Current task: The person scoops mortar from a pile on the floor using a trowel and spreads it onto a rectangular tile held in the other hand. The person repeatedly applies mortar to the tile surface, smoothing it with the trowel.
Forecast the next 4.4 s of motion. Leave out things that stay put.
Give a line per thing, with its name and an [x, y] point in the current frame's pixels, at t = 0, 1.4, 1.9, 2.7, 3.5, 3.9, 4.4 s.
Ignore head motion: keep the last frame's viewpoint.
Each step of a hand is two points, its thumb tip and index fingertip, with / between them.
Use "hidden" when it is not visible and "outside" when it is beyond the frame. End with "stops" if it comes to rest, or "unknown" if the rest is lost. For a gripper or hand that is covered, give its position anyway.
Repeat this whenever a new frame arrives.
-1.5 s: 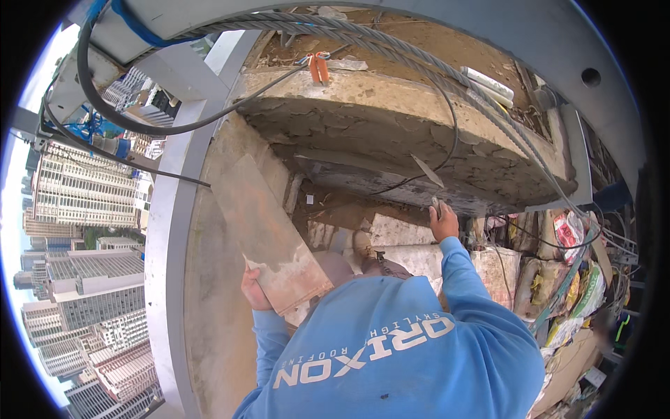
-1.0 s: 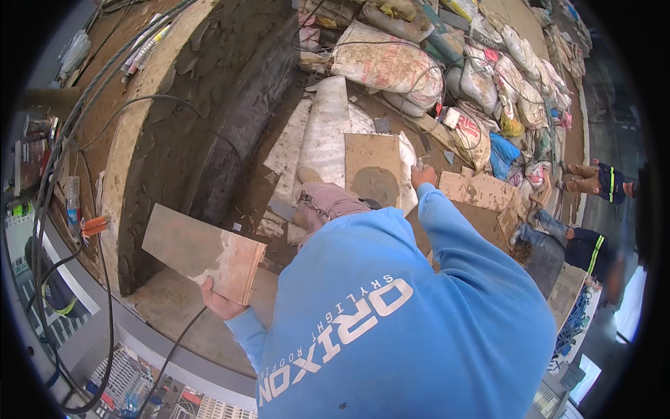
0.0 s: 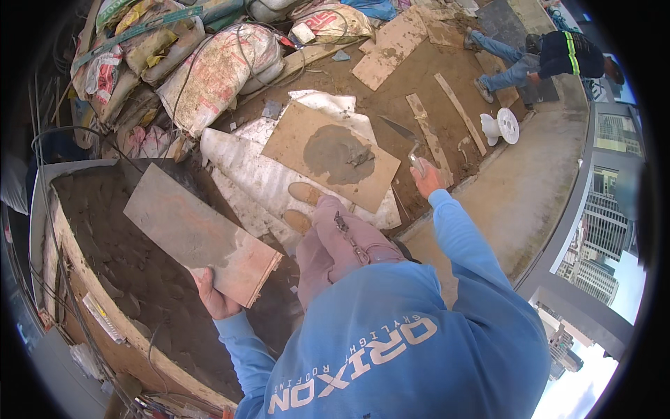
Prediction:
rectangular tile: [201, 233] [296, 188] [320, 132] [377, 158] [242, 210] [262, 233] [167, 329]
metal trowel: [404, 136] [334, 147] [329, 132] [381, 102] [385, 11] [306, 142] [200, 130]
left hand: [209, 270]/[196, 250] [302, 203]/[292, 195] [331, 164]/[323, 150] [336, 218]/[339, 161] [236, 299]/[210, 203] [259, 322]/[229, 235] [204, 370]/[164, 321]
right hand: [411, 167]/[418, 161] [331, 164]/[332, 166] [334, 170]/[340, 160] [413, 116]/[416, 100] [460, 117]/[451, 87] [396, 132]/[405, 126] [243, 137]/[247, 149]

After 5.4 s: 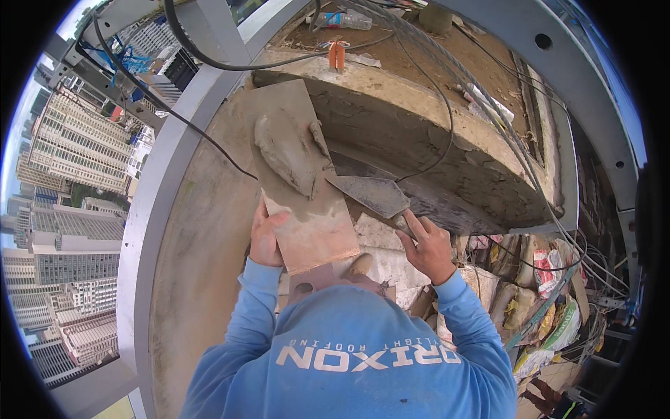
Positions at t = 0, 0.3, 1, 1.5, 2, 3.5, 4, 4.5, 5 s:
rectangular tile: [298, 176] [249, 178] [209, 178] [211, 223] [185, 318] [191, 339] [163, 312] [166, 230] [247, 215]
metal trowel: [377, 196] [309, 141] [269, 159] [237, 116] [177, 174] [140, 214] [148, 245] [173, 203] [255, 134]
left hand: [287, 218]/[285, 183] [244, 233]/[241, 194] [210, 233]/[206, 199] [234, 276]/[213, 251] [223, 340]/[194, 327] [225, 348]/[203, 340] [195, 335]/[174, 321] [205, 286]/[185, 262] [257, 259]/[245, 238]
right hand: [400, 234]/[406, 210] [328, 180]/[332, 158] [285, 192]/[278, 174] [254, 150]/[252, 139] [214, 206]/[196, 185] [182, 234]/[173, 216] [178, 225]/[163, 215] [208, 201]/[193, 184] [272, 151]/[273, 133]

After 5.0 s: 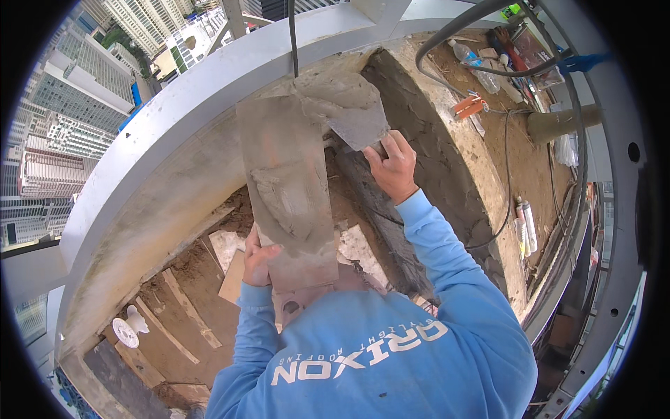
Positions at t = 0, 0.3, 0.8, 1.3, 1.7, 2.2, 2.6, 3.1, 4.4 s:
rectangular tile: [290, 194] [282, 216] [287, 216] [283, 204] [283, 210] [278, 208] [271, 198] [289, 193] [328, 195]
metal trowel: [358, 120] [364, 153] [365, 116] [385, 112] [355, 111] [368, 94] [379, 74] [396, 78] [361, 144]
left hand: [276, 250]/[270, 213] [270, 262]/[268, 234] [270, 257]/[273, 236] [267, 243]/[271, 220] [270, 250]/[272, 229] [262, 246]/[266, 224] [255, 237]/[261, 213] [273, 231]/[276, 204] [313, 252]/[309, 218]
right hand: [362, 150]/[377, 135] [373, 176]/[383, 166] [365, 132]/[373, 134] [385, 124]/[386, 131] [351, 130]/[356, 134] [367, 100]/[370, 106] [375, 76]/[377, 79] [391, 106]/[395, 114] [376, 165]/[383, 148]

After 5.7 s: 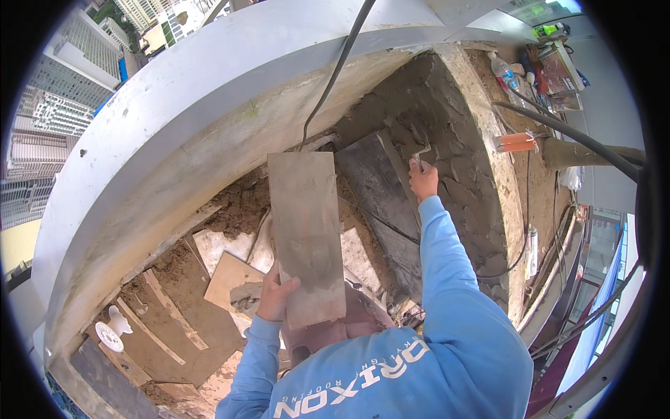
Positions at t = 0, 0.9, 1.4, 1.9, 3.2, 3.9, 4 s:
rectangular tile: [308, 237] [398, 197] [321, 241] [308, 255] [394, 233] [415, 235] [411, 235]
metal trowel: [419, 138] [409, 198] [388, 160] [400, 134] [447, 231] [444, 203] [448, 207]
left hand: [298, 279]/[295, 253] [370, 246]/[374, 197] [307, 285]/[300, 252] [293, 290]/[290, 268] [363, 255]/[371, 216] [376, 272]/[383, 234] [372, 273]/[378, 233]
right hand: [413, 159]/[414, 164] [422, 232]/[427, 213] [392, 192]/[402, 182] [393, 144]/[393, 152] [491, 242]/[472, 254] [433, 243]/[448, 228] [439, 248]/[454, 233]

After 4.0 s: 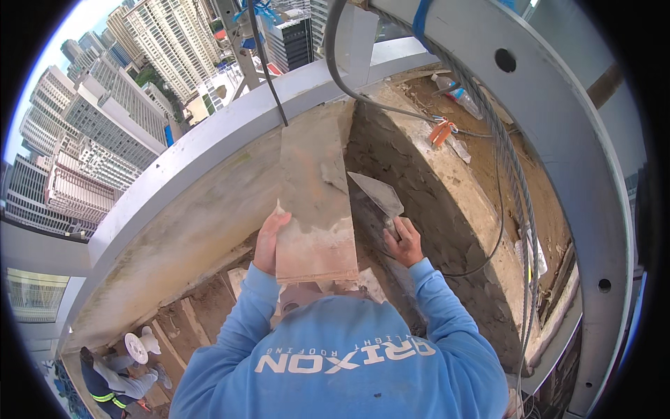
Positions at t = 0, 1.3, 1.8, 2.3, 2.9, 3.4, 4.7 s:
rectangular tile: [316, 199] [252, 216] [253, 199] [241, 242] [221, 248] [254, 169] [390, 267]
metal trowel: [380, 197] [279, 130] [291, 197] [333, 184] [390, 158] [425, 261] [317, 398]
left hand: [286, 217]/[297, 201] [238, 265]/[236, 229] [244, 242]/[242, 202] [226, 285]/[226, 257] [207, 279]/[209, 262] [228, 207]/[237, 184] [381, 254]/[387, 259]
right hand: [384, 233]/[391, 217] [306, 174]/[305, 155] [324, 218]/[318, 201] [346, 206]/[351, 194] [389, 171]/[389, 180] [406, 285]/[411, 291] [302, 388]/[297, 395]

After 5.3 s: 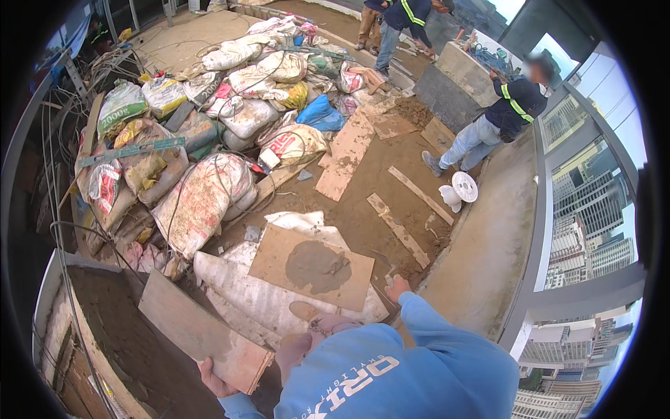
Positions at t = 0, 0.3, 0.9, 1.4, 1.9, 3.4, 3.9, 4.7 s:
rectangular tile: [204, 331] [196, 275] [233, 276] [293, 294] [297, 296] [362, 247] [300, 280] [170, 361]
metal trowel: [385, 266] [402, 272] [357, 245] [340, 259] [333, 277] [372, 215] [337, 239] [194, 300]
left hand: [209, 361]/[203, 341] [195, 311]/[187, 288] [226, 291]/[225, 282] [293, 304]/[288, 300] [298, 305]/[292, 303] [346, 264]/[343, 239] [288, 312]/[278, 281] [182, 391]/[165, 358]
right hand: [385, 288]/[393, 282] [393, 290]/[402, 287] [368, 267]/[376, 264] [349, 270]/[354, 268] [328, 298]/[331, 299] [391, 230]/[392, 221] [350, 255]/[347, 243] [205, 271]/[233, 257]

